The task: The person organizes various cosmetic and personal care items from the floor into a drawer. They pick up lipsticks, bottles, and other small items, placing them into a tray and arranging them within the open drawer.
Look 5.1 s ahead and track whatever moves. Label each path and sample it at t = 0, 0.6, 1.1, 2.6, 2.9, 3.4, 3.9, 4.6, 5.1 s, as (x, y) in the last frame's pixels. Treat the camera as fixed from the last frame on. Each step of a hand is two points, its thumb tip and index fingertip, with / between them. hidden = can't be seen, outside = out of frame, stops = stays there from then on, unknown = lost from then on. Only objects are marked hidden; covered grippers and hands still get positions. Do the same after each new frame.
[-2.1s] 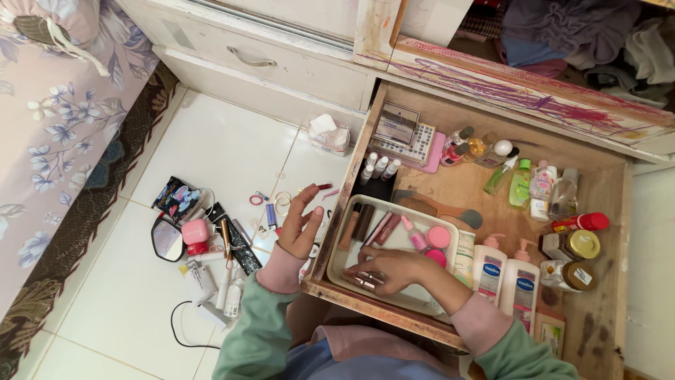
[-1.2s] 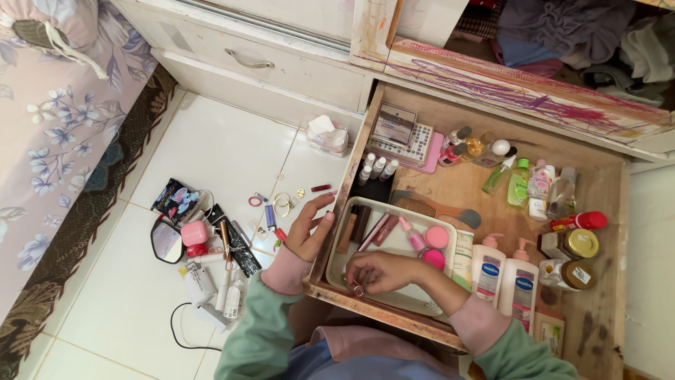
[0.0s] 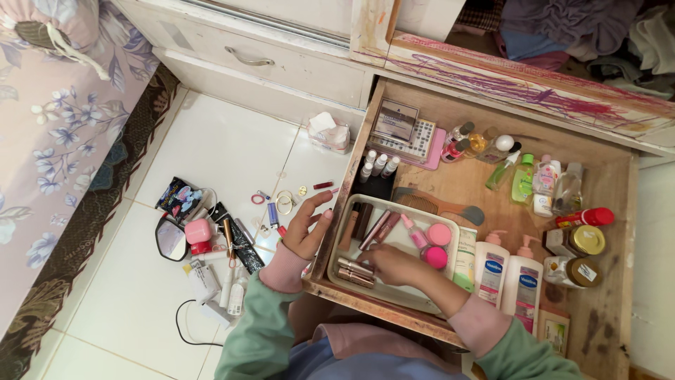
round red jar: hidden (266, 309) (266, 309) (387, 251) (392, 257) (401, 279) (418, 280) (425, 278) (425, 278)
left hand: (328, 214)/(330, 196) (263, 206)/(264, 192) (263, 280)/(252, 273) (389, 275)/(381, 212) (387, 276)/(389, 236) (383, 255)/(377, 232) (379, 246)/(370, 218) (210, 243)/(201, 242) (223, 255)/(211, 246)
right hand: (380, 270)/(359, 263) (375, 287)/(361, 258) (367, 281)/(354, 248) (391, 264)/(385, 230) (402, 262)/(391, 235) (417, 289)/(389, 273) (423, 281)/(412, 280) (398, 254)/(382, 238) (395, 252)/(381, 241)

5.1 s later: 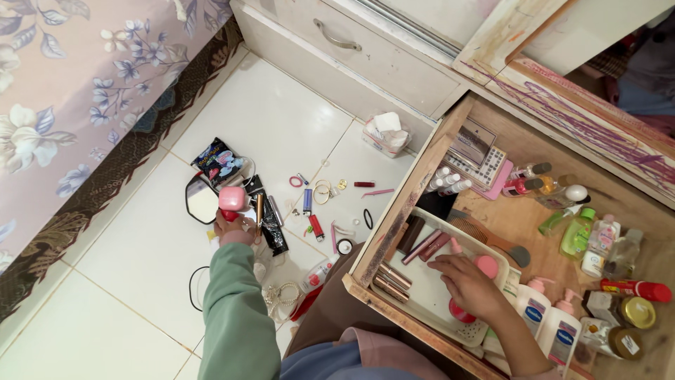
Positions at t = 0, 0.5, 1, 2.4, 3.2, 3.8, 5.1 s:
round red jar: (229, 214) (237, 220) (384, 219) (438, 323) (458, 333) stops
round magenta jar: (490, 298) (490, 298) (490, 298) (478, 303) (479, 300) (476, 301) (464, 309)
left hand: (254, 229)/(244, 217) (261, 220)/(253, 215) (380, 251)/(389, 243) (422, 323)/(445, 311) (439, 320)/(445, 317) (430, 303)/(443, 299) (423, 282)/(432, 282)
right hand: (443, 280)/(431, 265) (447, 273)/(437, 258) (476, 275)/(466, 254) (487, 324)/(469, 305) (498, 304)/(487, 302) (502, 302)/(485, 296) (454, 276)/(462, 259)

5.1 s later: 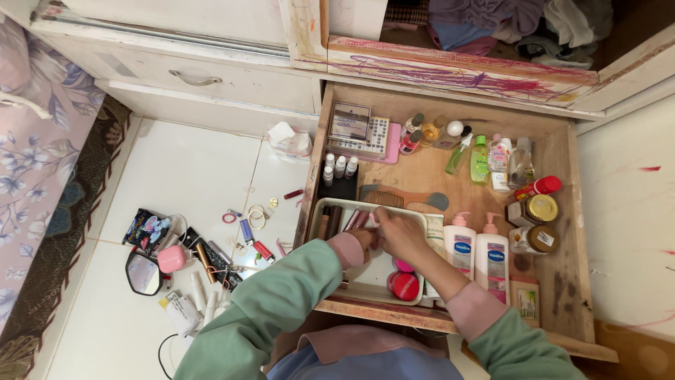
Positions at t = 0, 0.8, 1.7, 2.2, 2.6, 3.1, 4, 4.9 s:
small pink bottle: (374, 217) hidden (406, 218) (402, 221) hidden hidden (405, 217) (405, 217)
slim metallic pink tube: (351, 220) (351, 220) (346, 212) (347, 210) (339, 228) (339, 228) (331, 245) (356, 221)
dark brown cosmetic tube: (334, 221) (334, 221) (334, 221) (334, 221) (334, 221) (334, 221) hidden (372, 219)
left hand: (366, 252)/(374, 248) (364, 246)/(370, 243) (360, 236)/(365, 227) (357, 229)/(362, 219) (289, 200)/(293, 183) (206, 274)/(201, 265) (218, 285)/(209, 280) (222, 275)/(212, 268)
right hand: (380, 235)/(379, 217) (380, 238)/(387, 216) (413, 205)/(414, 199) (406, 221)/(409, 217) (393, 224)/(399, 202) (363, 236)/(353, 222) (330, 237)/(318, 234) (373, 222)/(379, 211)

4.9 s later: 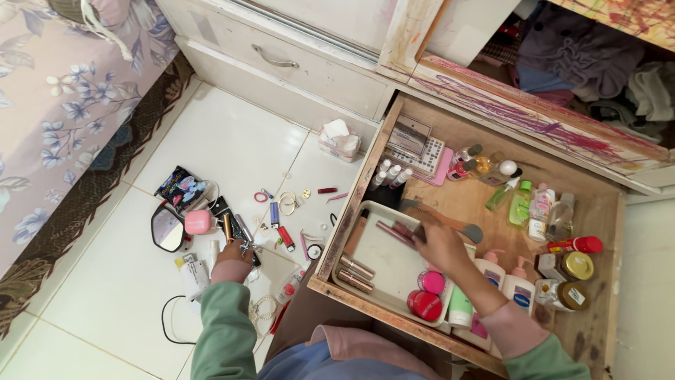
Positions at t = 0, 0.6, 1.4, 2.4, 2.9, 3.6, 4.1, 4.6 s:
slim metallic pink tube: (394, 234) (378, 236) (367, 232) stops
mauve lip gloss tube: (404, 230) (386, 232) (371, 244) (370, 248) (371, 259) (363, 263) stops
dark brown cosmetic tube: (412, 236) (390, 242) (383, 243) (387, 243) (386, 258) (389, 242) (391, 247) (386, 247)
left hand: (250, 250)/(241, 240) (301, 220)/(296, 205) (361, 221)/(356, 219) (348, 266)/(357, 259) (349, 286)/(352, 275) (307, 239)/(322, 235) (239, 253)/(242, 247) (240, 258)/(237, 252)
right hand: (413, 239)/(421, 231) (378, 247)/(386, 222) (374, 259)/(377, 226) (377, 252)/(386, 232) (382, 268)/(383, 258) (386, 250)/(382, 224) (382, 256)/(384, 229) (379, 265)/(385, 229)

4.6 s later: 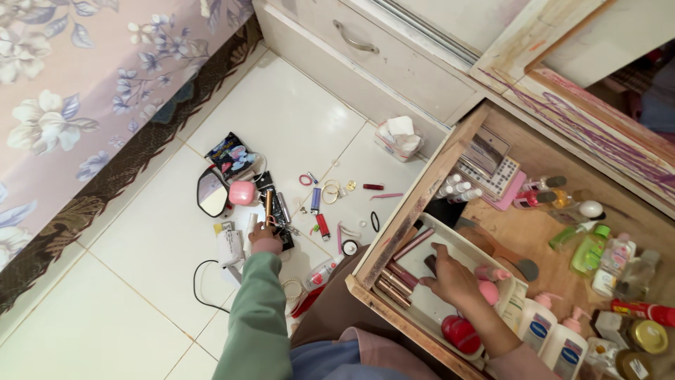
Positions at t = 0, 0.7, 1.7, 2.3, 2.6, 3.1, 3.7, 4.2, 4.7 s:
rose-gold lipstick tube: (397, 283) (397, 283) (397, 283) (397, 283) (397, 283) (397, 283) (397, 283) (397, 283) (414, 255)
slim metallic pink tube: (413, 244) (413, 244) (413, 244) (413, 244) (419, 236) (435, 249) (441, 246) (431, 239) (431, 239)
dark brown cosmetic tube: (432, 264) (441, 277) (423, 316) stops
beige concealer with black cap: (407, 237) (407, 237) (407, 237) (407, 237) (408, 229) (427, 242) (443, 239) (437, 235) (437, 235)
gold mascara tube: (269, 207) (260, 218) (402, 179) (458, 253) (450, 274) (461, 261) (445, 272) (430, 247) (427, 246)
left hand: (277, 235)/(275, 227) (270, 232)/(265, 231) (386, 228)/(395, 210) (413, 276)/(432, 275) (399, 272)/(401, 258) (407, 267)/(422, 248) (429, 228)/(435, 227) (410, 244)/(411, 232) (387, 244)/(385, 231)
right hand: (421, 282)/(436, 245) (428, 277)/(431, 257) (431, 325)/(427, 309) (460, 257)/(453, 240) (446, 287)/(453, 257) (460, 282)/(466, 255) (460, 287)/(453, 270) (447, 268)/(454, 263) (438, 273)/(442, 265)

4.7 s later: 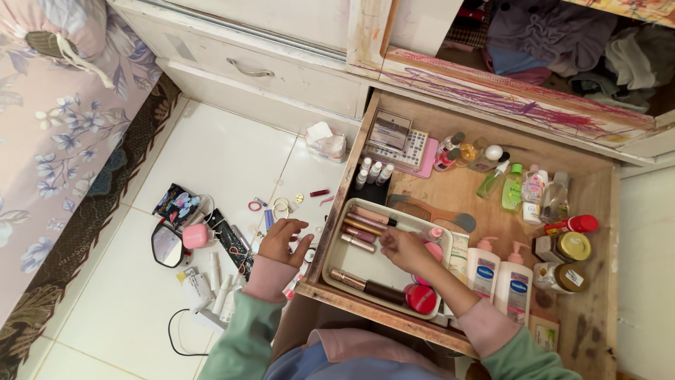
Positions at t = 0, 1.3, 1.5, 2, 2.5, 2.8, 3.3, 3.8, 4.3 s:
rose-gold lipstick tube: (348, 279) (348, 279) (348, 279) (348, 279) (348, 279) (348, 279) (352, 287) (359, 264) (345, 260)
pink rounded square case: (195, 235) (195, 235) (195, 235) (192, 241) (261, 202) (360, 225) (397, 249) (392, 275) (389, 274)
left hand: (310, 238)/(306, 227) (227, 261)/(213, 259) (206, 247)/(190, 242) (202, 224)/(186, 223) (257, 213)/(246, 194) (353, 241)/(346, 205) (336, 283)/(344, 278) (349, 254)/(354, 249) (285, 224)/(286, 219)
right hand: (382, 251)/(384, 243) (315, 284)/(312, 265) (292, 299)/(294, 275) (297, 293)/(300, 273) (319, 249)/(324, 228) (370, 235)/(377, 205) (405, 252)/(407, 233) (403, 283)/(410, 270) (402, 278)/(387, 259)

